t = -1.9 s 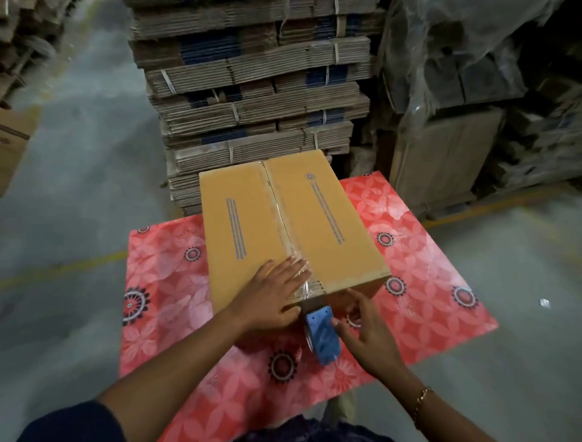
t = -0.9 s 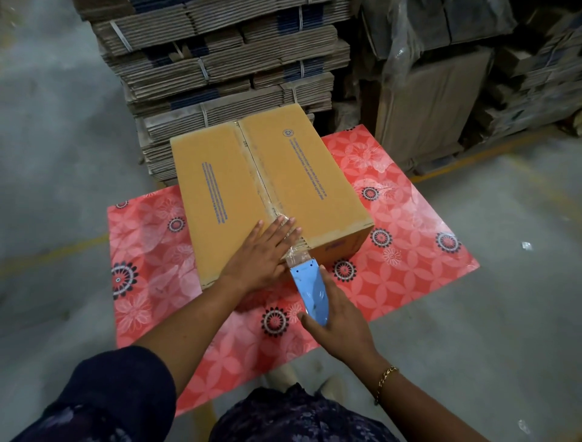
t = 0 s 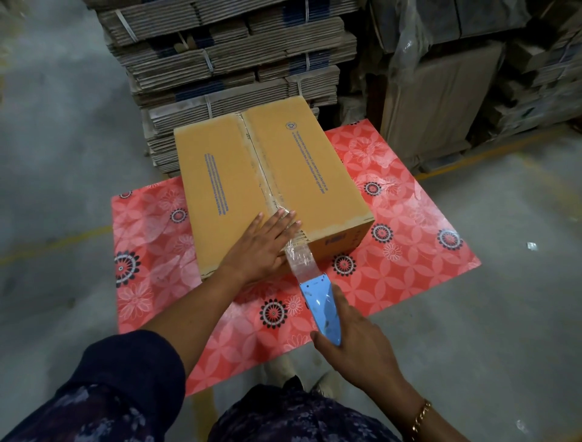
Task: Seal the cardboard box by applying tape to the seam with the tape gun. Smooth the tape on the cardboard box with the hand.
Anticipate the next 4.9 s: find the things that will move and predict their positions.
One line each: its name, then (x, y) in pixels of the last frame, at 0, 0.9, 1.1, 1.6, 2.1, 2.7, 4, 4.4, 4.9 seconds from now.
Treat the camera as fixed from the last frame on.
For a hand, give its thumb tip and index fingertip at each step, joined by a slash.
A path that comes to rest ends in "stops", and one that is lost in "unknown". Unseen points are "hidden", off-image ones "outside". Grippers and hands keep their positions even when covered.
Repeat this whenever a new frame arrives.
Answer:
blue tape gun with clear tape roll: (321, 309) (303, 320) (306, 312) (304, 305) (310, 297) stops
left hand: (282, 255)/(295, 220) (282, 258)/(296, 220) (282, 258)/(295, 219) (283, 257)/(295, 218) (288, 258)/(284, 222) (293, 249)/(283, 221) (287, 258)/(281, 224) (275, 271)/(280, 228) (273, 259)/(279, 231)
right hand: (312, 328)/(336, 277) (323, 340)/(308, 298) (334, 321)/(306, 298) (316, 310)/(310, 293) (304, 255)/(307, 261) (303, 251)/(306, 258) (307, 250)/(296, 212) (295, 259)/(295, 216) (307, 252)/(296, 218)

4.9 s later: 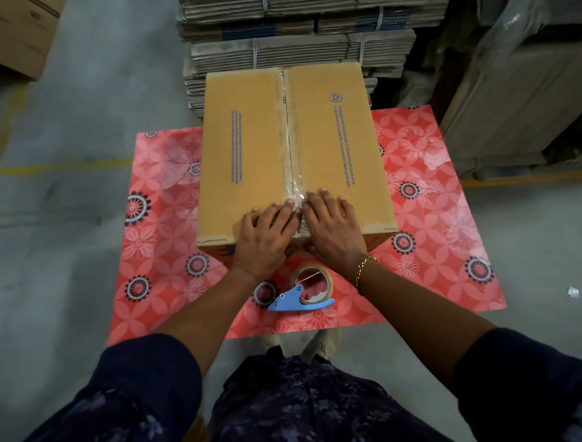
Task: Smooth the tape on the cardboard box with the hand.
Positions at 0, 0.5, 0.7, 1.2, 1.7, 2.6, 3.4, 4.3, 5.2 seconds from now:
brown cardboard box: (291, 160) (291, 160) (291, 160) (289, 157) (302, 113) (295, 72) (302, 56) (301, 61) (303, 143)
left hand: (275, 244)/(289, 215) (283, 263)/(290, 217) (282, 254)/(290, 215) (280, 236)/(288, 188) (318, 89)/(299, 17) outside outside outside (295, 35)/(274, 63)
right hand: (313, 246)/(311, 207) (319, 241)/(312, 203) (314, 249)/(311, 203) (316, 233)/(311, 185) (330, 69)/(327, 31) (295, 43)/outside (258, 95)/outside (245, 37)/outside (356, 100)/(382, 23)

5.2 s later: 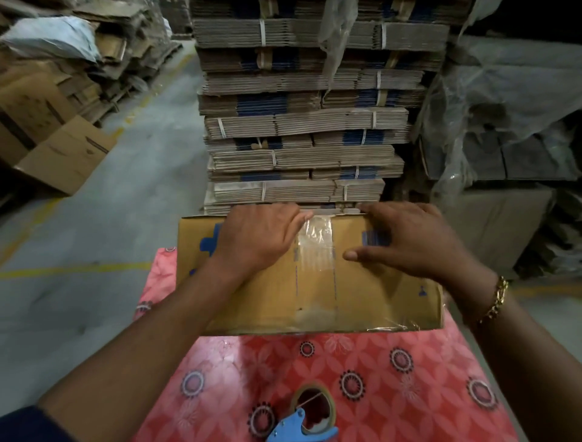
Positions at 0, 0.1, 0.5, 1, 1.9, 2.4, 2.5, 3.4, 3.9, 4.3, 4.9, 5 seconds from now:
brown cardboard box: (309, 272) (309, 285) (298, 288) (295, 285) (216, 281) stops
blue tape gun with clear tape roll: (306, 418) (306, 418) (306, 418) (306, 418) (306, 418) (304, 419) (312, 417) (274, 241) (265, 224) (259, 228) (272, 288) (272, 292)
left hand: (306, 211)/(290, 220) (306, 227)/(288, 234) (296, 321)/(284, 321) (232, 322)/(218, 327) (143, 332)/(124, 321) (258, 363)/(259, 368) (263, 364)/(264, 370) (265, 233)/(299, 228) (257, 224)/(299, 230) (250, 221)/(285, 225) (262, 291)/(265, 286) (263, 291)/(264, 284)
right hand: (347, 251)/(359, 202) (347, 269)/(353, 218) (348, 347)/(343, 318) (365, 306)/(371, 313) (305, 332)/(316, 324) (318, 412)/(336, 427) (326, 408)/(338, 418) (342, 290)/(337, 293) (290, 278)/(289, 299) (288, 299)/(282, 318) (283, 344)/(277, 349) (280, 344)/(275, 350)

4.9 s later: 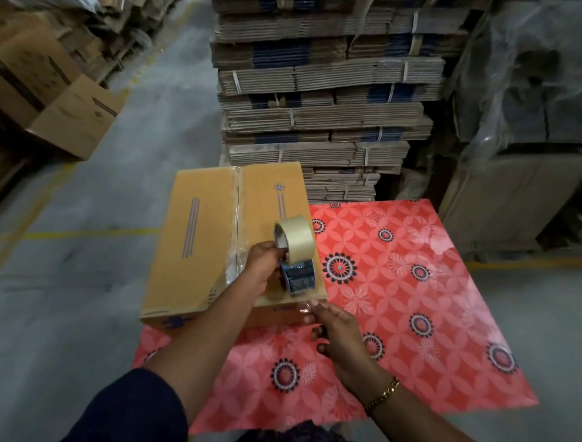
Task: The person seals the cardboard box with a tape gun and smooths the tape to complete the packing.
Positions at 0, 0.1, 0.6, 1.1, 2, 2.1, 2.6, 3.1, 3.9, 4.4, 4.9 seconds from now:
left hand: (286, 256)/(289, 251) (286, 255)/(287, 249) (266, 261)/(264, 255) (291, 304)/(293, 301) (294, 307)/(293, 306) (295, 308)/(294, 307) (294, 308)/(294, 305) (294, 304)/(292, 304) (298, 299)/(290, 302) (297, 299)/(284, 302) (299, 297)/(283, 293)
right hand: (310, 308)/(303, 313) (306, 308)/(301, 313) (300, 305)/(293, 313) (301, 301)/(293, 311) (314, 305)/(314, 302) (312, 309)/(311, 299) (313, 304)/(312, 303) (316, 302)/(313, 303) (306, 295)/(310, 305) (295, 294)/(298, 302) (299, 297)/(302, 302)

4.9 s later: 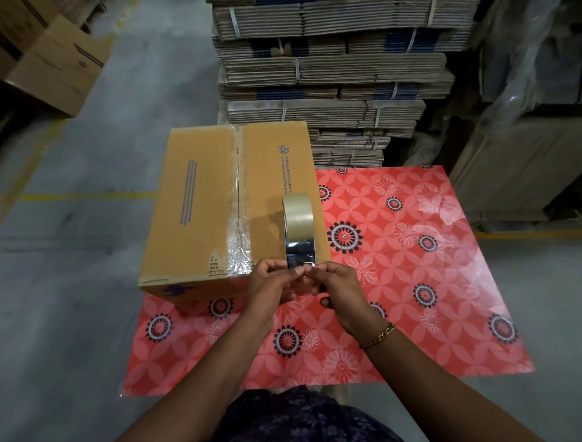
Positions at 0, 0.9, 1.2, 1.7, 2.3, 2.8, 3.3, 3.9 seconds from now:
blue tape gun with clear tape roll: (298, 230) (298, 230) (298, 230) (298, 230) (299, 232) (341, 235) (446, 246) (441, 245)
left hand: (304, 268)/(287, 264) (280, 281)/(277, 277) (281, 266)/(279, 265) (274, 238)/(278, 232) (276, 216)/(293, 230) (332, 221)/(345, 235) (443, 239)/(446, 249) (436, 233)/(441, 241)
right hand: (305, 269)/(307, 274) (334, 271)/(326, 276) (329, 241)/(329, 237) (299, 187)/(311, 199) (316, 196)/(307, 227) (371, 207)/(340, 225) (476, 227)/(450, 233) (469, 228)/(446, 241)

